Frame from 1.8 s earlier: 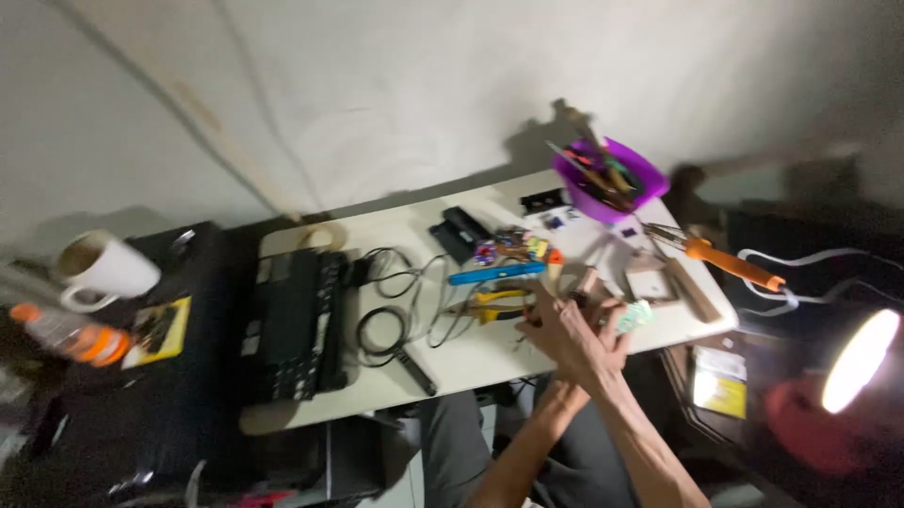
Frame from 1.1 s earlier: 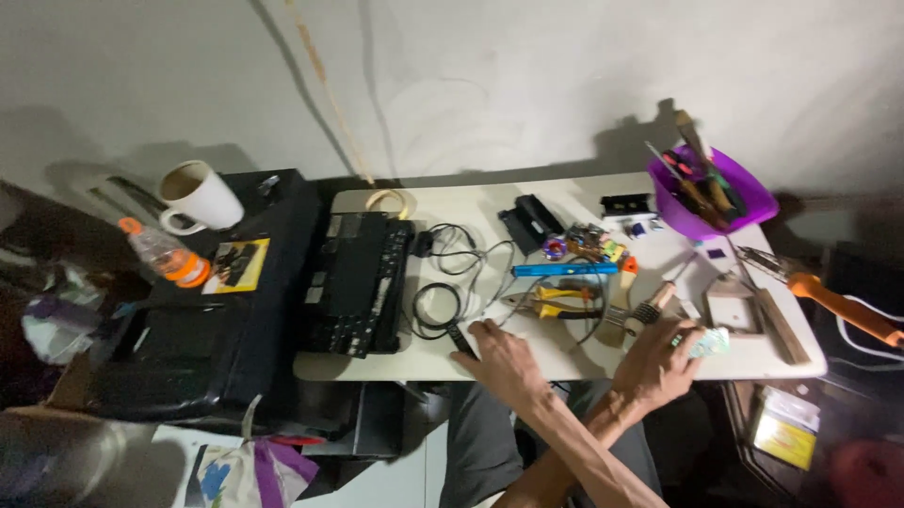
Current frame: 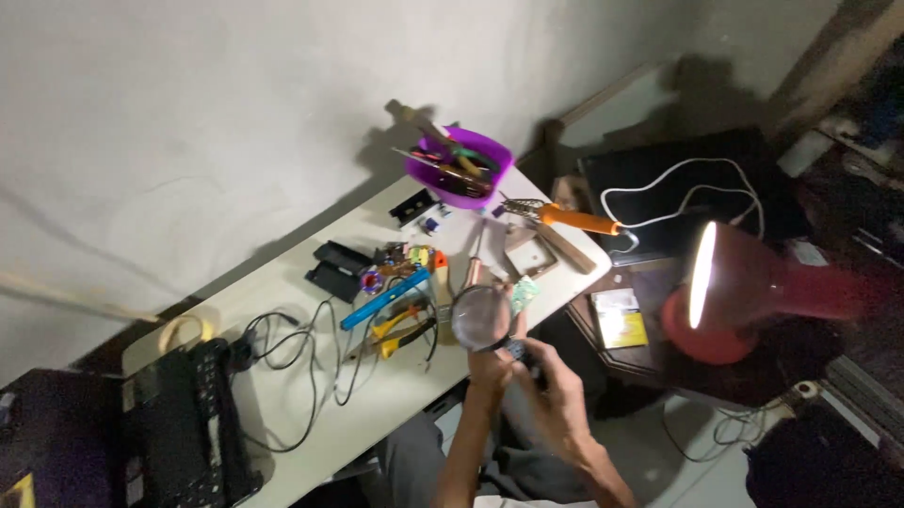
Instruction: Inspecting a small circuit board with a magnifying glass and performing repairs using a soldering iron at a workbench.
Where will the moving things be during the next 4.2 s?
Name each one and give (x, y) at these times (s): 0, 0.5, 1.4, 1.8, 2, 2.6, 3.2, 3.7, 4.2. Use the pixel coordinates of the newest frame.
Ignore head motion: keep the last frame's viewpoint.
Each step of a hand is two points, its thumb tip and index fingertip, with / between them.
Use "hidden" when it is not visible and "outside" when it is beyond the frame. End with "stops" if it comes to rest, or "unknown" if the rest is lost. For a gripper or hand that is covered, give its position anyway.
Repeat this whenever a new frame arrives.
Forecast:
black magnifying glass: (496, 334) (542, 330) stops
right hand: (517, 367)/(519, 344) (555, 358)/(565, 337) stops

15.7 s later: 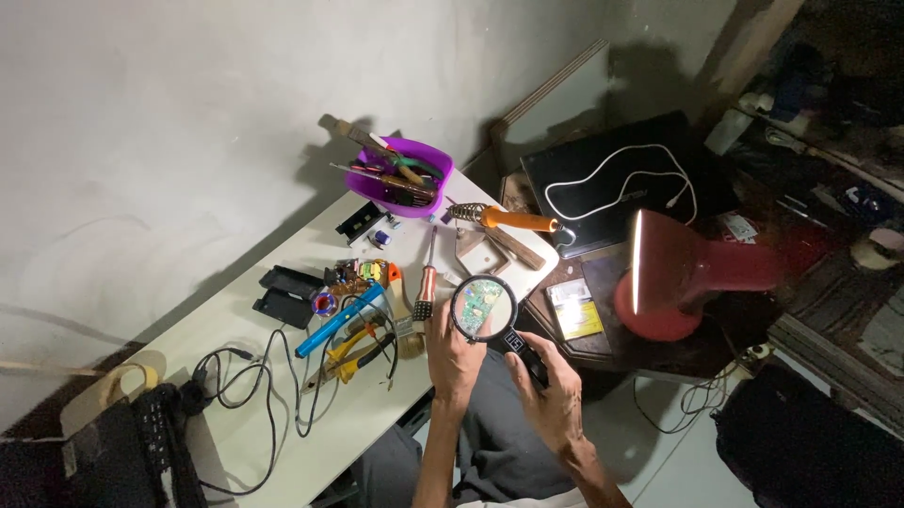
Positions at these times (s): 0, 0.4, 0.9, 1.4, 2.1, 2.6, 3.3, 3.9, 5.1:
black magnifying glass: (499, 329) (498, 328) (495, 328) (495, 329) (341, 429) (300, 459) stops
orange soldering iron: (503, 217) (503, 217) (503, 217) (503, 217) (503, 217) (503, 217) (503, 217) (520, 225) (551, 351)
right hand: (513, 358)/(519, 335) (511, 358)/(518, 336) (510, 358)/(517, 335) (507, 358)/(516, 334) (361, 436)/(365, 412) (317, 465)/(315, 433) (510, 256)/(516, 259) (520, 232)/(521, 220) (545, 358)/(555, 346)

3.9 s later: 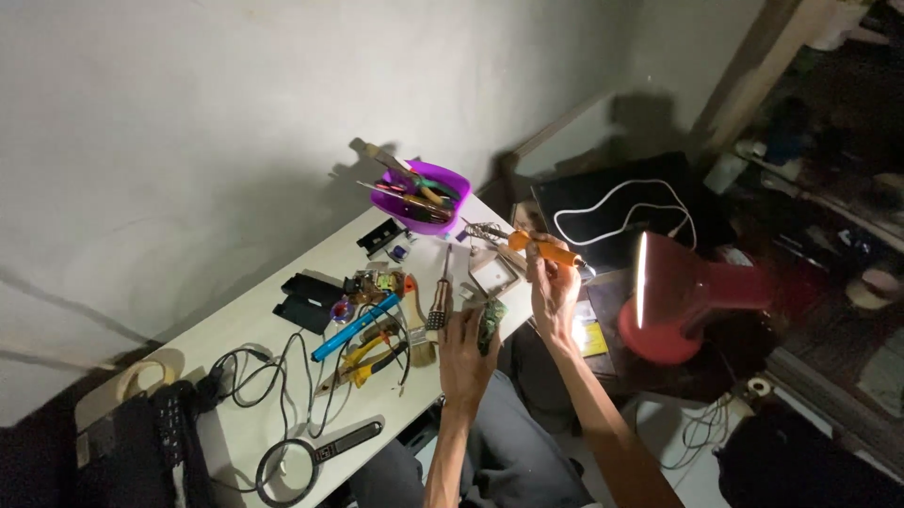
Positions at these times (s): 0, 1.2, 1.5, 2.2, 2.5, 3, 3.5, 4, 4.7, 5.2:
orange soldering iron: (531, 244) (557, 365) (554, 363) (552, 363) (550, 362) (550, 363) (558, 363) (566, 368) stops
right hand: (531, 251)/(533, 239) (551, 371)/(561, 360) (548, 370)/(559, 358) (547, 371)/(557, 359) (544, 371)/(556, 358) (543, 370)/(555, 357) (555, 371)/(565, 360) (564, 377)/(574, 366) (569, 378)/(574, 358) (569, 378)/(571, 358)

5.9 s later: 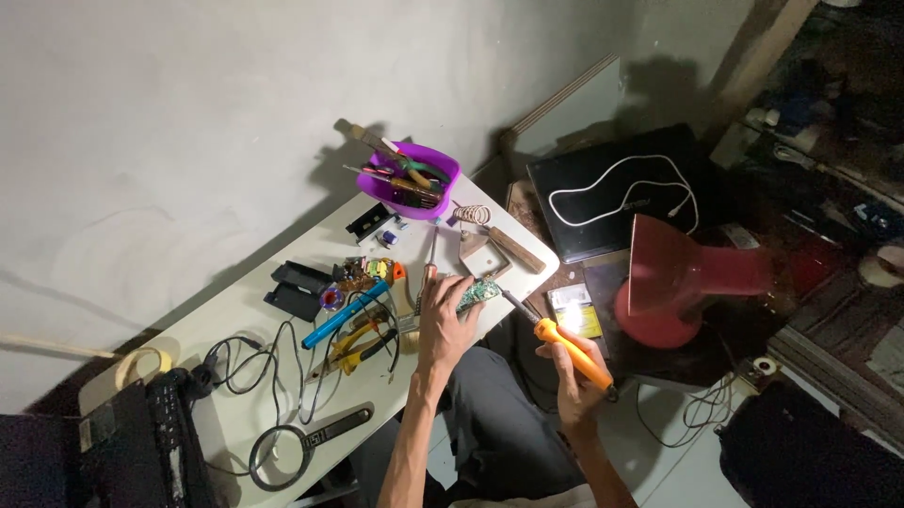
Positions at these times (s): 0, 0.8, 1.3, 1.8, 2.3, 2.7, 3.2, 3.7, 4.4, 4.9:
blue desoldering pump: (345, 313) (345, 313) (352, 304) (318, 304) (313, 308) (316, 329) (324, 294) (339, 296) (310, 278) (361, 406)
left hand: (484, 302)/(472, 277) (347, 340)/(353, 321) (334, 324)/(334, 304) (319, 316)/(308, 332) (334, 319)/(297, 334) (341, 333)/(286, 340) (318, 311)/(315, 286) (349, 306)/(331, 317) (314, 306)/(306, 277) (342, 381)/(351, 354)
right hand: (558, 348)/(561, 329) (576, 342)/(576, 330) (578, 347)/(579, 334) (569, 350)/(571, 336) (568, 350)/(569, 336) (574, 351)/(575, 336) (567, 349)/(570, 334) (569, 351)/(571, 337) stops

